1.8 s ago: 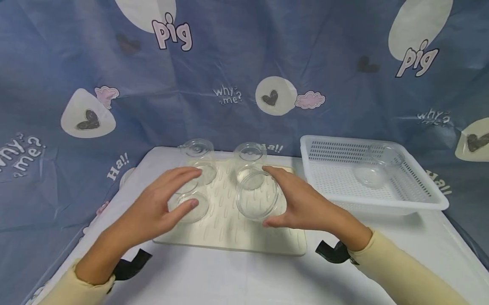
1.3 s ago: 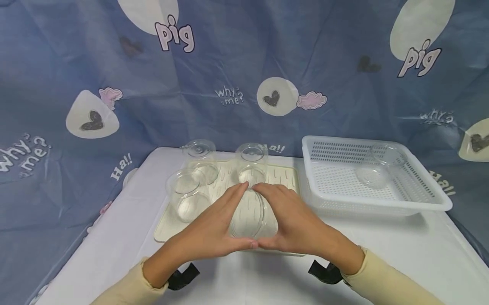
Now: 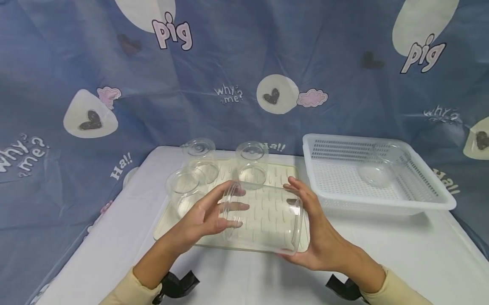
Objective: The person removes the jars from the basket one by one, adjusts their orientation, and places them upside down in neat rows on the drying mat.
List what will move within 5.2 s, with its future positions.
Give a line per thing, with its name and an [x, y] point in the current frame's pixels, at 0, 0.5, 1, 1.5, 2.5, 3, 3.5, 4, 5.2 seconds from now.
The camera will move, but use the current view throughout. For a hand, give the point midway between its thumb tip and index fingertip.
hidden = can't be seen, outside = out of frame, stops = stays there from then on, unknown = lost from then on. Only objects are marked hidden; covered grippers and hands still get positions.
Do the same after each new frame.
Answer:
clear plastic jar: [264, 218] [262, 219] [283, 204] [284, 210] [274, 216] [260, 210] [247, 197] [236, 196] [233, 198]
left hand: [232, 199] [232, 199] [201, 246] [156, 234] [169, 224] stops
right hand: [282, 221] [280, 224] [304, 207] [295, 209] [274, 212] [257, 200] [242, 189] [228, 187] [223, 188]

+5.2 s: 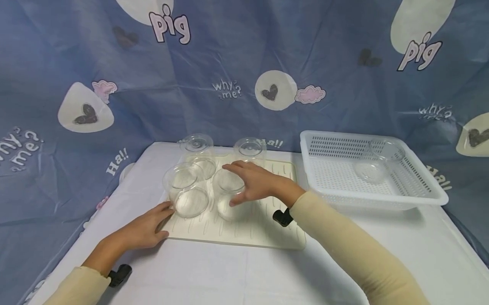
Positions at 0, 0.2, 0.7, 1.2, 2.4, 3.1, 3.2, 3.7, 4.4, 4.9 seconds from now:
right hand: [221, 184] [221, 185] [220, 185] [238, 178] [383, 152] [387, 152] [389, 153] [386, 152] [387, 155] [392, 135]

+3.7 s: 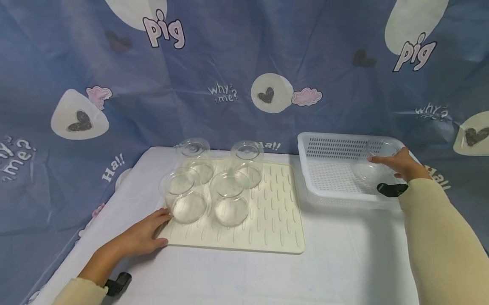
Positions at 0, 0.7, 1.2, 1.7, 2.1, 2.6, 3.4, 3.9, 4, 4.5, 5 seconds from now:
clear plastic jar: [377, 162] [377, 163] [375, 155] [367, 140] [357, 143] [320, 178] [295, 193] [269, 204] [261, 208] [258, 219] [257, 228]
left hand: [166, 229] [167, 230] [167, 231] [167, 231] [166, 232] [166, 231] [136, 210] [214, 199] [234, 207] [257, 217] [254, 225]
right hand: [383, 152] [384, 155] [389, 136] [370, 132] [357, 139] [316, 177] [294, 196] [269, 205] [262, 210] [251, 222] [249, 227]

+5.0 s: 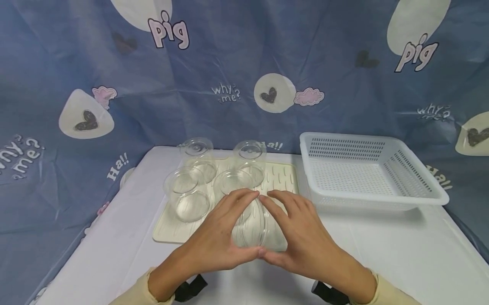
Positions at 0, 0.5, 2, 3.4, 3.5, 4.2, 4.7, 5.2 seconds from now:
clear plastic jar: [261, 225] [264, 235] [284, 220] [291, 185] [288, 187] [280, 199] [278, 200] [276, 200]
left hand: [258, 222] [247, 234] [229, 226] [167, 229] stops
right hand: [253, 225] [267, 239] [304, 219] [289, 179] [285, 180] [275, 192] [269, 193] [266, 193]

